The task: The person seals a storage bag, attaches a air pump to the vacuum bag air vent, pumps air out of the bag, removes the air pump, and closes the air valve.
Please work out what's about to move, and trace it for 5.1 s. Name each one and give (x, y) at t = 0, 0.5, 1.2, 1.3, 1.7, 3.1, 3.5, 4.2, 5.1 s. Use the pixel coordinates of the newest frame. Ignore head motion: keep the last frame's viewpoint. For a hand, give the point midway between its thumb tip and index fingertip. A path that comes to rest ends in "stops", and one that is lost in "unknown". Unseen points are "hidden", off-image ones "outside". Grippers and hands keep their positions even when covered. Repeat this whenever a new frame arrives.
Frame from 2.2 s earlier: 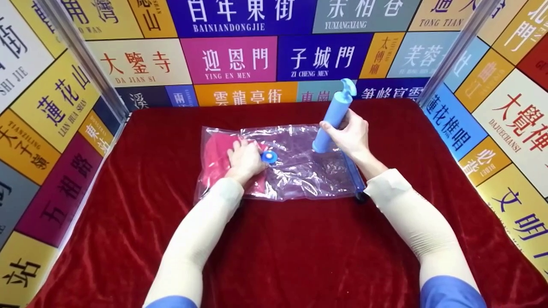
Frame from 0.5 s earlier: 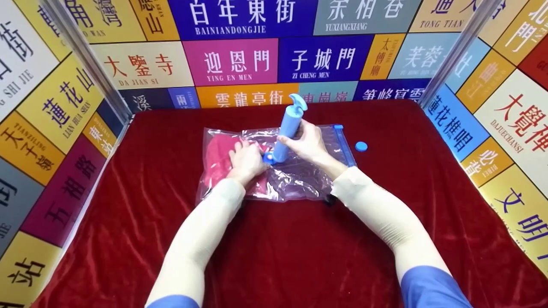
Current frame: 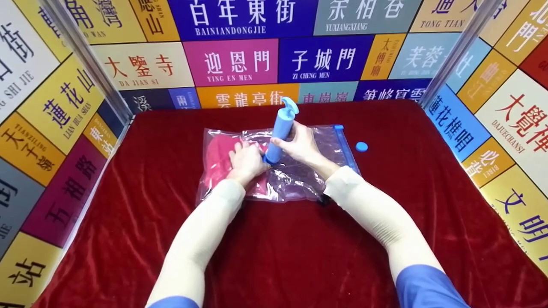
left hand: (270, 156) (270, 157) (273, 158) (272, 159) (273, 157) (271, 158) (271, 157) (269, 158) (277, 142)

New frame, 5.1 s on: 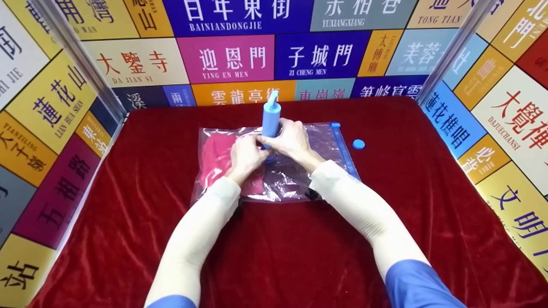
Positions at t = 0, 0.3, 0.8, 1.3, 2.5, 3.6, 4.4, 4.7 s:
left hand: (274, 140) (275, 141) (276, 142) (276, 134) stops
right hand: (271, 129) (272, 118) (274, 112) stops

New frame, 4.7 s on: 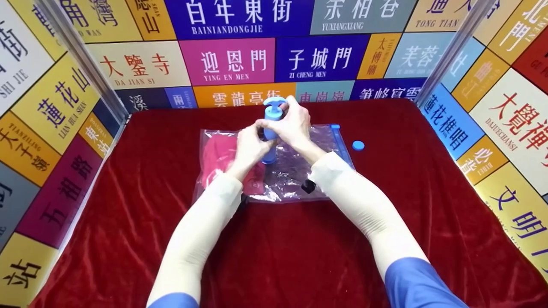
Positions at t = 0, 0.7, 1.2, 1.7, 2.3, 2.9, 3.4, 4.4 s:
left hand: (277, 131) (277, 133) (277, 133) (277, 134) (278, 132) (278, 134) (279, 134) (273, 146)

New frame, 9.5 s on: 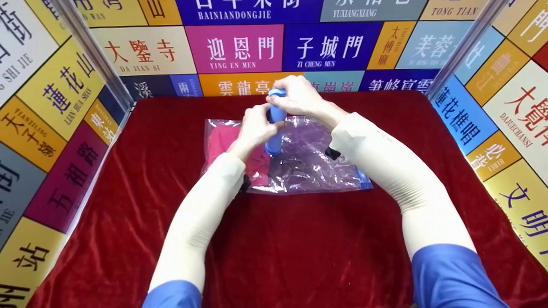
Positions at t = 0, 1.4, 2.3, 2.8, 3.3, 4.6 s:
right hand: (280, 97) (286, 36) (290, 37) (285, 57) (282, 77) (280, 52)

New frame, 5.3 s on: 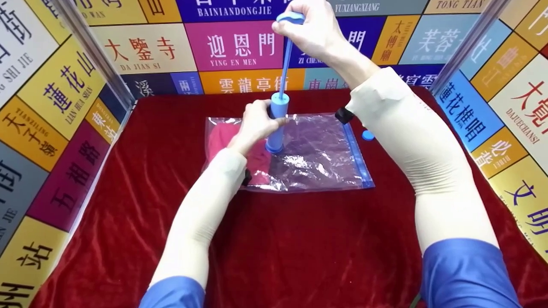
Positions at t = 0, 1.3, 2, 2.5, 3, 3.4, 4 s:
right hand: (286, 24) (284, 51) (283, 72) (278, 87) (278, 70) (288, 26) (288, 22)

